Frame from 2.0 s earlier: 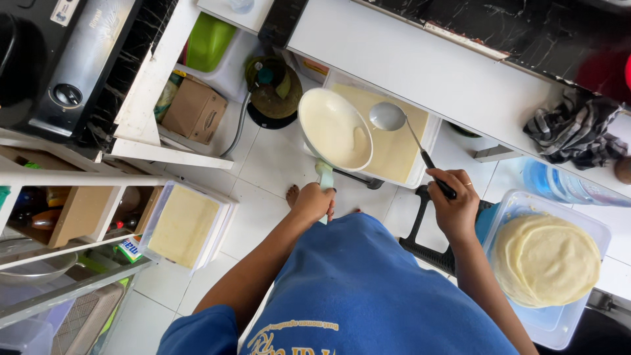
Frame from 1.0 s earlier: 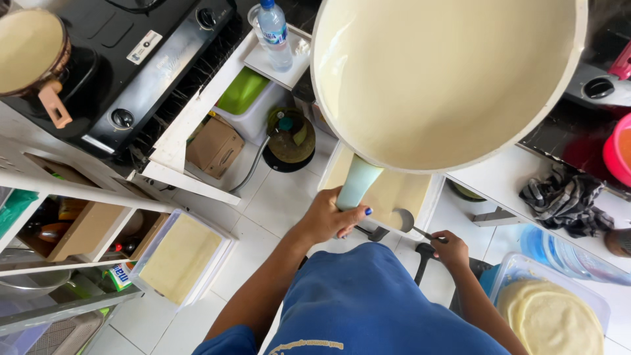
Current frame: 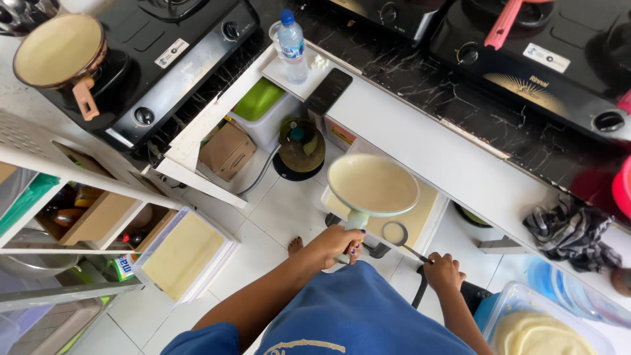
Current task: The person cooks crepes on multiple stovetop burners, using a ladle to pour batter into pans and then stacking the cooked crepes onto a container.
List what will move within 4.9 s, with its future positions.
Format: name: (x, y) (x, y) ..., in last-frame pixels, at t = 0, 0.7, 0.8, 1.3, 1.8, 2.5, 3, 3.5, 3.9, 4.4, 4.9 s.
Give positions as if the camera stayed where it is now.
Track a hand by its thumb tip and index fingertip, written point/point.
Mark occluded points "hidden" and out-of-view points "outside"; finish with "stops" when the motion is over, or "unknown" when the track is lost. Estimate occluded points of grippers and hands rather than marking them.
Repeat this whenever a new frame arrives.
cream frying pan with mint handle: (373, 185) (419, 58) (392, 27) outside outside hidden hidden hidden hidden hidden hidden
thin pale crepe: (542, 338) (542, 338) (542, 338) (542, 338) (542, 338) (542, 338) (542, 338) outside outside outside outside
left hand: (360, 236)/(356, 245) (356, 217)/(355, 215) (328, 182)/(327, 178) outside/(218, 6) outside/(197, 0) (291, 95)/(294, 87) (504, 315)/(512, 320) (521, 337)/(528, 340) (524, 346)/(519, 339) (525, 346)/(525, 343) outside
right hand: (430, 264)/(428, 260) (411, 244)/(411, 238) (406, 239)/(406, 233) (378, 201)/(382, 200) (365, 202)/(371, 201) (390, 313)/(395, 307) outside outside outside outside outside

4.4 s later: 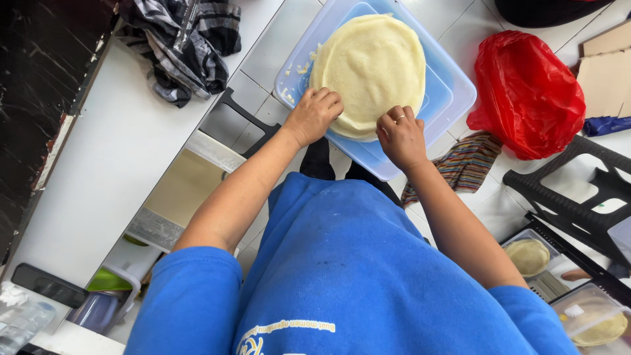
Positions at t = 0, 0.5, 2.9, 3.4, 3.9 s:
thin pale crepe: (371, 73) (403, 55) (350, 67) stops
left hand: (339, 114)/(337, 112) (372, 35)/(377, 33) outside outside outside
right hand: (379, 132)/(384, 129) (438, 59)/(442, 57) (241, 269)/(255, 271) unknown

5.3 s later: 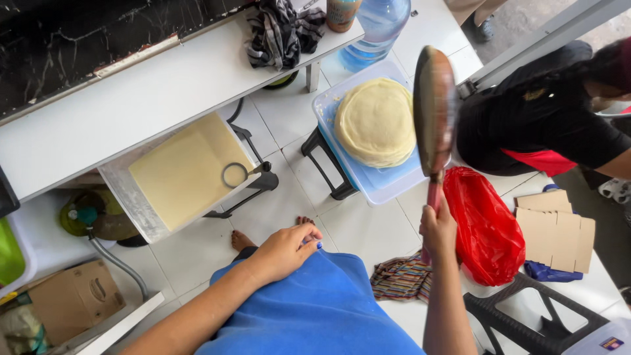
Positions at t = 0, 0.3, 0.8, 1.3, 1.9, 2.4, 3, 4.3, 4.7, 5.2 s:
metal ladle with black handle: (251, 172) (251, 172) (251, 172) (251, 172) (248, 173) (225, 147) (195, 186) (111, 175) (2, 236) (92, 228)
speckled frying pan with pink handle: (435, 110) (382, 120) (383, 111) (436, 47) (33, 190) outside (67, 254) (80, 223) outside outside
left hand: (317, 243)/(320, 239) (295, 235)/(296, 233) (289, 231)/(291, 226) (313, 221)/(311, 201) (115, 308)/(116, 304) outside (137, 332)/(141, 330) (155, 317)/(167, 306) (146, 306)/(143, 300) (113, 300)/(105, 292)
right hand: (423, 206)/(428, 192) (388, 187)/(401, 172) (387, 179)/(404, 166) (376, 159)/(378, 144) (242, 171)/(246, 167) (219, 169)/(217, 159) (207, 179)/(202, 178) (150, 220)/(131, 223) (86, 297)/(58, 312) (158, 279)/(141, 284)

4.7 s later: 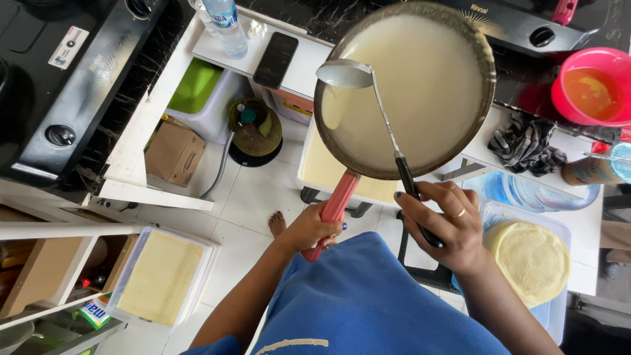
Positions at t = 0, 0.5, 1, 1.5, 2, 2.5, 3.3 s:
metal ladle with black handle: (388, 128) (390, 160) (402, 173) (403, 194) (397, 200) (391, 200) (380, 190)
speckled frying pan with pink handle: (405, 91) (357, 82) (334, 158) (365, 109) (304, 19) (207, 126) (275, 132)
left hand: (344, 227)/(341, 221) (310, 200)/(299, 188) (322, 232)/(317, 238) (325, 240)/(323, 239) (292, 191)/(287, 185) (234, 233)/(224, 231) (281, 235)/(282, 245)
right hand: (409, 205)/(399, 199) (413, 229)/(407, 222) (411, 200)/(408, 192) (413, 206)/(414, 199) (417, 208)/(415, 202) (412, 207)/(408, 199) (391, 194)/(391, 188)

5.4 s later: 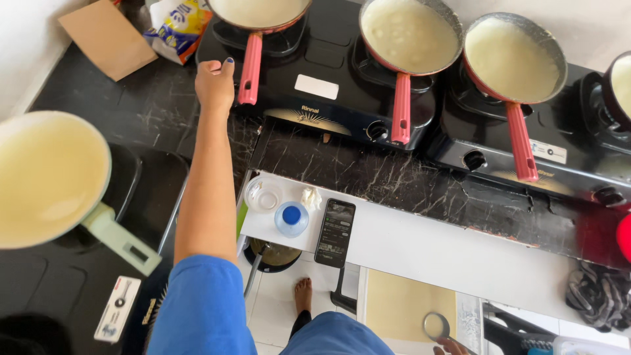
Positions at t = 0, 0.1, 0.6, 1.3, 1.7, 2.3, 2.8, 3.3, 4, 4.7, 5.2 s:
left hand: (234, 64)/(228, 72) (215, 92)/(210, 91) outside outside outside outside outside outside outside outside outside

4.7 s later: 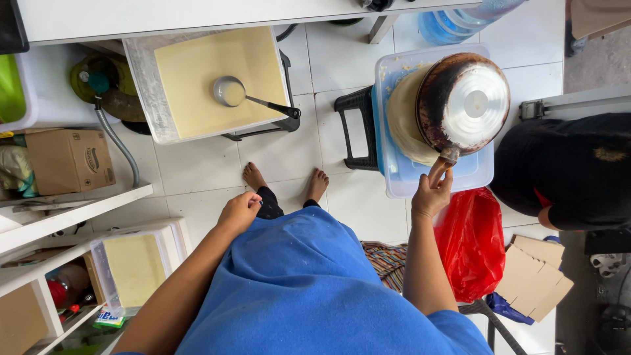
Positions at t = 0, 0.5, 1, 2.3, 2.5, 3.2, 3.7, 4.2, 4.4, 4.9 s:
metal ladle with black handle: (255, 100) (255, 100) (255, 100) (233, 72) (253, 60) (176, 101) (91, 126) (120, 85) (65, 77) outside
tan frying pan with peach handle: (462, 105) (570, 126) (329, 8) outside outside (95, 149) (89, 88) (59, 128) (48, 108) outside
left hand: (258, 204)/(260, 201) (296, 195)/(299, 189) (299, 172)/(297, 195) outside/(6, 222) (13, 224)/(22, 238) (128, 222)/(132, 231) (145, 199)/(156, 201) (109, 209)/(121, 222) (115, 225)/(126, 243) (68, 201)/(87, 203)
right hand: (424, 177)/(449, 169) (463, 194)/(468, 185) (321, 146)/(312, 134) (229, 88)/(226, 79) (246, 86)/(245, 74) (192, 98)/(184, 95) (126, 194)/(103, 191) (161, 165)/(135, 164) (121, 165)/(89, 170) (59, 258)/(34, 276)

